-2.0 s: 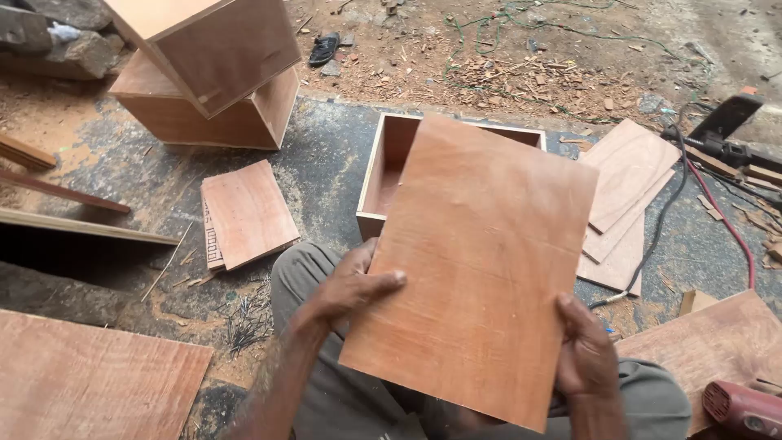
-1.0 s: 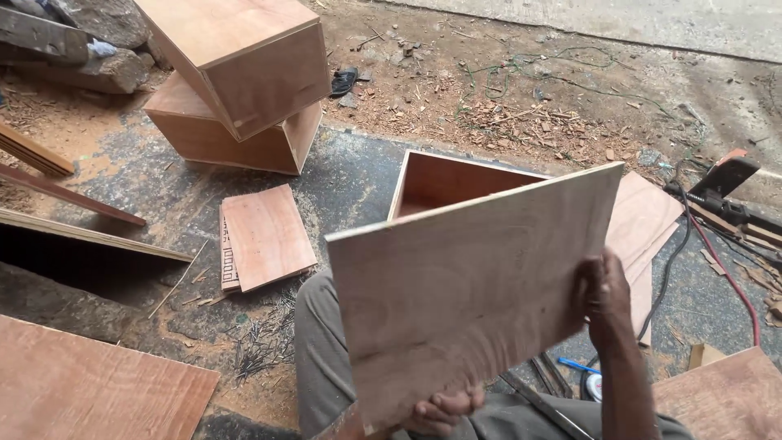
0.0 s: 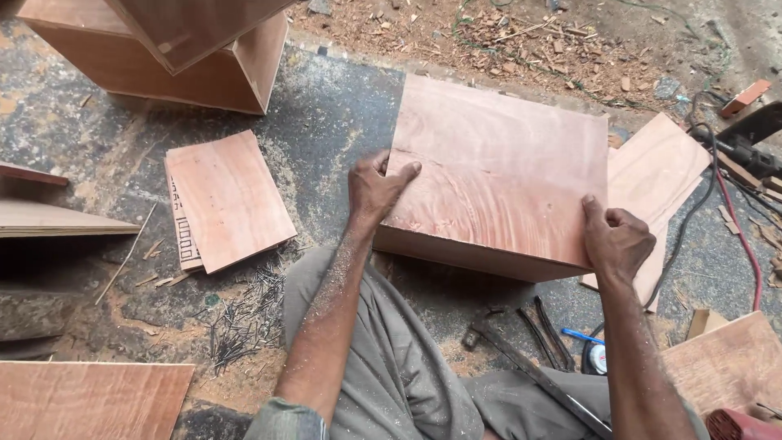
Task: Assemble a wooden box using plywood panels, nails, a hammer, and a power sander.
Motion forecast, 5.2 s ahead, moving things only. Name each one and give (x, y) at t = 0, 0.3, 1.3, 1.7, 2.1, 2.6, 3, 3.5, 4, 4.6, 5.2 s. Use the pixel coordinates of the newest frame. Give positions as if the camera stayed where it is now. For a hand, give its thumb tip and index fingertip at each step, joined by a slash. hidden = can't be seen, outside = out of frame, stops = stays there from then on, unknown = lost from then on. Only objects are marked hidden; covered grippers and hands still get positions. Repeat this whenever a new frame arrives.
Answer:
large plywood lid panel: (499, 171) (492, 174) (491, 168) (450, 167) (486, 142) stops
claw hammer: (532, 373) (532, 373) (532, 373) (532, 373) (532, 373) (532, 373) (526, 378) (515, 371) (615, 347) (623, 288) (717, 238)
small steel nail: hidden hidden hidden hidden hidden hidden hidden (526, 230) (553, 223) (546, 227) (543, 216)
left hand: (416, 169)/(401, 169) (391, 167)/(372, 150) (378, 226)/(388, 226) (381, 222)/(390, 220) (171, 356)/(172, 345) (236, 361)/(244, 367) (234, 336)/(236, 329) (515, 229)/(524, 233) (542, 222)/(551, 195) (542, 225)/(546, 208) (521, 211)/(537, 181)
right hand: (588, 201)/(597, 222) (600, 242)/(615, 236) (592, 275)/(599, 270) unknown

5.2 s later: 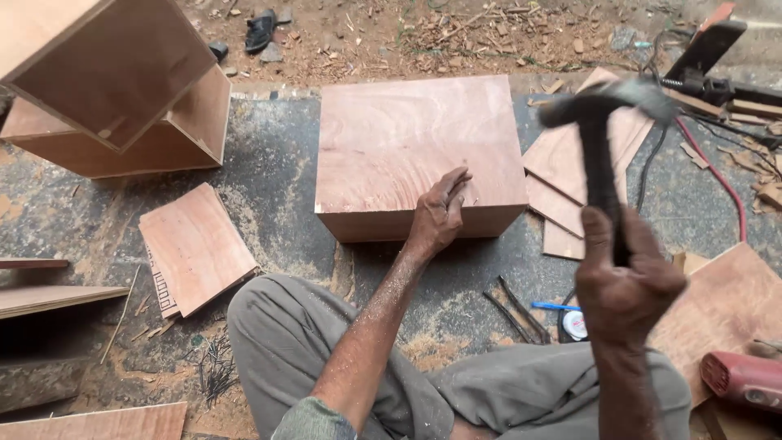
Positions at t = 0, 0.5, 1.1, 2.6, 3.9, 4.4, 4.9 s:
claw hammer: (604, 189) (558, 206) (520, 256) (519, 340) hidden hidden (460, 365)
small steel nail: hidden hidden hidden hidden (149, 419) (201, 306) (353, 228)
left hand: (456, 203)/(465, 171) (456, 202)/(466, 172) (460, 208)/(470, 179) (218, 406)/(217, 403) (131, 420)/(144, 417) (206, 302)/(211, 289) (355, 231)/(351, 216)
right hand: (598, 228)/(608, 230) (554, 238)/(562, 237) (523, 272)/(538, 269) (527, 356)/(532, 366) unknown

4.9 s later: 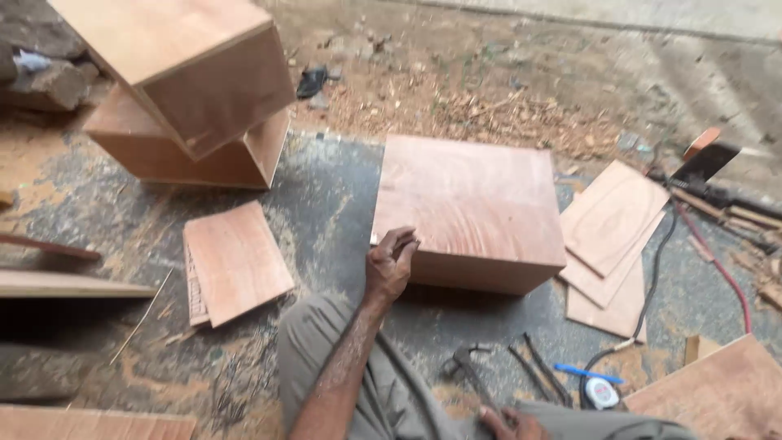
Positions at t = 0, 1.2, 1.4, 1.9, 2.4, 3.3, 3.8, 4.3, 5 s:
large plywood lid panel: (469, 198) (469, 198) (469, 198) (469, 198) (469, 198) (469, 198) (469, 198) (469, 198) (453, 208)
open plywood box frame: (469, 263) (469, 263) (469, 263) (469, 263) (469, 263) (469, 263) (469, 263) (469, 263) (481, 282)
claw hammer: (483, 394) (510, 230) (608, 195) (555, 245) (473, 276) outside (482, 421) (462, 397) (484, 418)
small steel nail: (414, 238) (436, 237) (431, 240) (431, 240) hidden hidden hidden hidden hidden
left hand: (413, 243)/(410, 228) (428, 238)/(433, 222) (416, 233)/(422, 208) (416, 240)/(421, 216) (413, 234)/(420, 209) (379, 150)/(379, 145) (368, 141)/(355, 150) (377, 139)/(365, 153) (477, 154)/(455, 128)
right hand: (500, 415)/(513, 414) (508, 257)/(522, 249) (562, 247)/(567, 241) (526, 269)/(539, 264) (469, 287)/(484, 286) (473, 433)/(486, 435) unknown

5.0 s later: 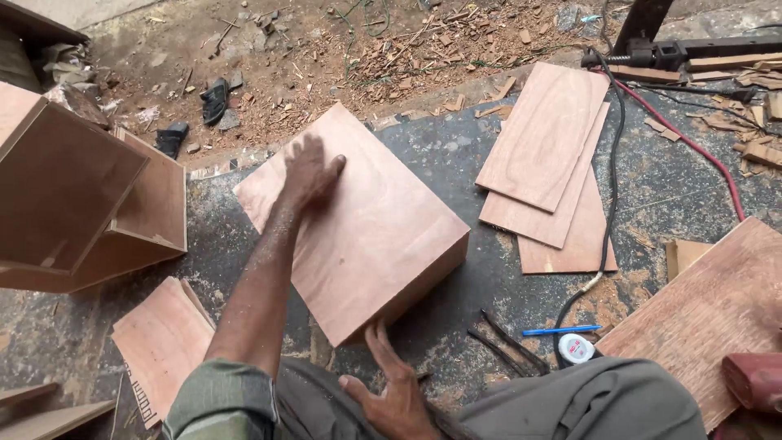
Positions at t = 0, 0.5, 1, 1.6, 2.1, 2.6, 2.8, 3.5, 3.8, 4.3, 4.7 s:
large plywood lid panel: (348, 220) (334, 231) (330, 229) (353, 233) stops
open plywood box frame: (391, 293) (388, 304) (382, 319) (390, 327) stops
claw hammer: (446, 422) (446, 422) (446, 422) (446, 422) (446, 422) (446, 422) (446, 422) outside (491, 416) (453, 361) (456, 360)
small steel nail: hidden hidden hidden hidden hidden hidden (196, 416) (391, 311) stops
left hand: (344, 157)/(317, 136) (387, 318)/(383, 289) (375, 326)/(376, 301) (227, 355)/(233, 341) outside outside (198, 426)/(201, 402) (385, 313)/(382, 289) (385, 314)/(381, 291) (389, 314)/(387, 295) (390, 306)/(388, 289)
right hand: (351, 370)/(391, 321) (437, 259)/(443, 248) (431, 285)/(440, 275) unknown

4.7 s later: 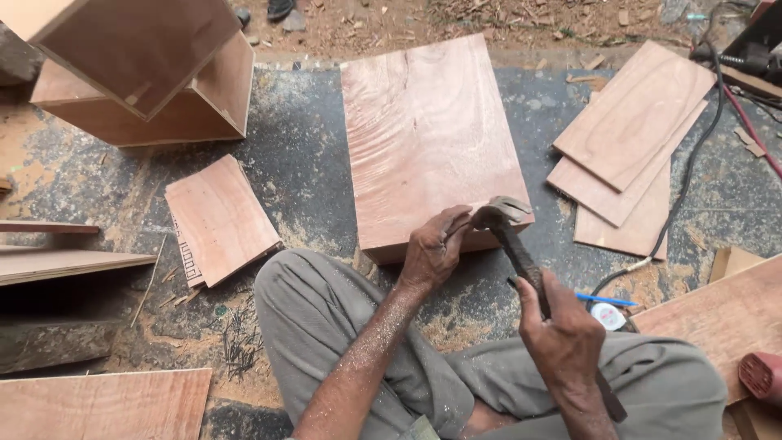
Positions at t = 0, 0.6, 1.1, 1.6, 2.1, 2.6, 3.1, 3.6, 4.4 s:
large plywood lid panel: (431, 139) (431, 139) (431, 139) (431, 139) (431, 139) (431, 139) (434, 147) (415, 126) (412, 155)
open plywood box frame: (440, 242) (440, 242) (440, 242) (440, 242) (440, 242) (440, 242) (443, 240) (452, 178) (427, 234)
claw hammer: (535, 281) (579, 298) (617, 246) (542, 268) (557, 259) (543, 280) (501, 321) stops
left hand: (466, 222)/(466, 204) (477, 242)/(475, 219) (467, 247)/(470, 204) (457, 245)/(474, 192) (458, 245)/(474, 186) (458, 243)/(469, 190) (384, 184)/(337, 151) (379, 112)/(353, 86) (386, 246)/(385, 204)
right hand: (529, 283)/(546, 270) (581, 276)/(568, 283) (623, 262)/(614, 264) (545, 281)/(555, 272) (549, 277)/(561, 271) (537, 310)/(547, 311) (529, 239)/(550, 229) (392, 253)/(409, 226) (542, 193)/(535, 209)

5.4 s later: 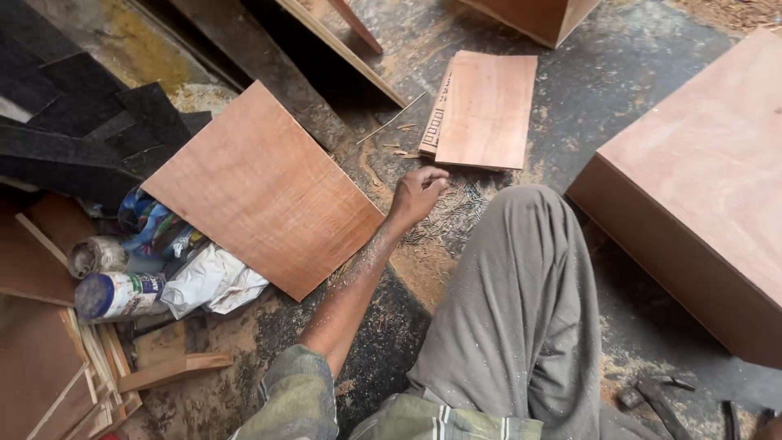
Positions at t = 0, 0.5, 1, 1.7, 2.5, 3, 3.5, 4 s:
claw hammer: (662, 409) (662, 409) (651, 422) outside outside outside outside outside
left hand: (442, 182)/(446, 178) (432, 213)/(432, 215) (424, 214)/(426, 212) outside outside (781, 283)/outside (762, 276)/outside (770, 272)/outside

